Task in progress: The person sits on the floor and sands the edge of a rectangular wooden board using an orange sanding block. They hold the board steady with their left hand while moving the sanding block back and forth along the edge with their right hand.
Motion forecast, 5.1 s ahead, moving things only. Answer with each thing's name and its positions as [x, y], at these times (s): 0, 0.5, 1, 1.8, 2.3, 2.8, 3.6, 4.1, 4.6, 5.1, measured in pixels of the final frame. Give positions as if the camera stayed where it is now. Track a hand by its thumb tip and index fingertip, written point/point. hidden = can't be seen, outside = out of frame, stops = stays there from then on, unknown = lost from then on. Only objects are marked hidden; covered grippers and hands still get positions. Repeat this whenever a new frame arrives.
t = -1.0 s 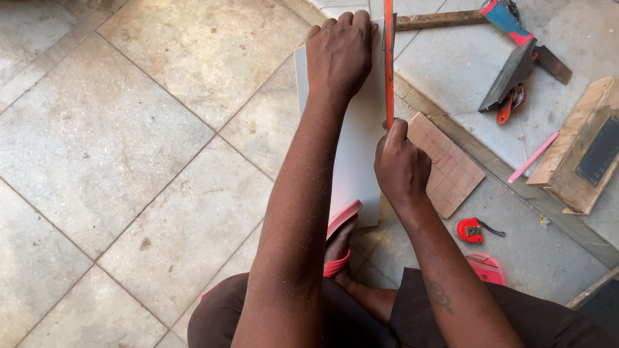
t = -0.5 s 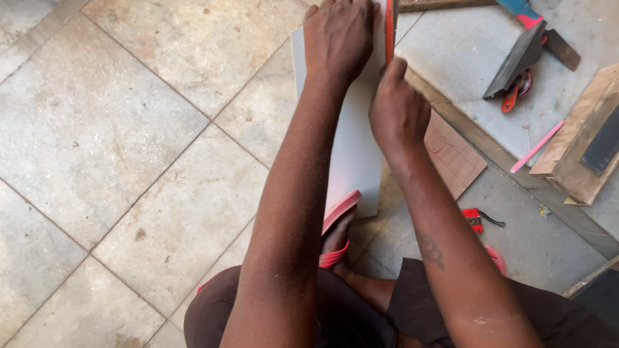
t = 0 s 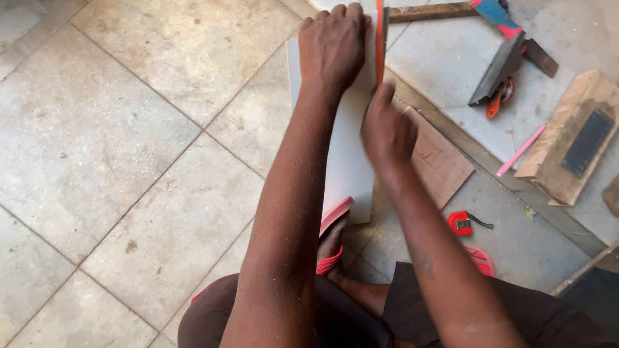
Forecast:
orange hacksaw: [380, 41] [377, 54] [375, 66] [378, 38] [375, 38] [378, 46] [381, 37] [379, 33] [377, 26] [375, 23]
left hand: [365, 18]/[352, 27] [362, 15]/[350, 26] [360, 15]/[347, 26] [359, 17]/[348, 22] [355, 14]/[346, 22] [361, 17]/[348, 22] [359, 16]/[350, 21] [358, 16]/[348, 20] [359, 17]/[345, 17] [360, 20]/outside
right hand: [377, 105]/[387, 94] [369, 125]/[379, 121] [365, 134]/[375, 136] [376, 94]/[385, 87] [374, 94]/[381, 86] [376, 104]/[385, 92] [378, 91]/[387, 86] [377, 89]/[386, 81] [378, 77]/[385, 70] [374, 85]/[383, 74]

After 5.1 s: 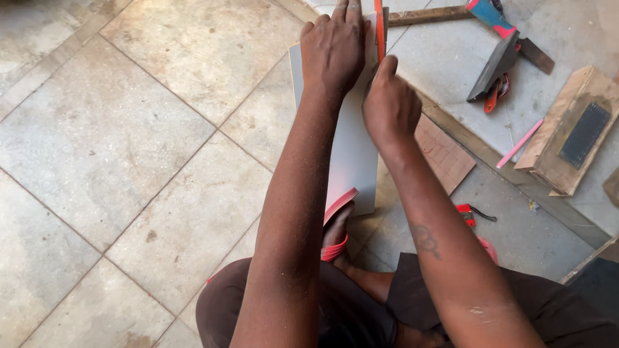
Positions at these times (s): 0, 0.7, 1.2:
orange hacksaw: [380, 27] [404, 110] [438, 96]
white rectangular wooden board: [346, 121] [346, 128] [334, 125]
left hand: [365, 24]/[349, 5] [360, 44]/[354, 16] [348, 78]/[334, 53]
right hand: [381, 86]/[389, 76] [431, 190]/[434, 181] [430, 159]/[437, 146]

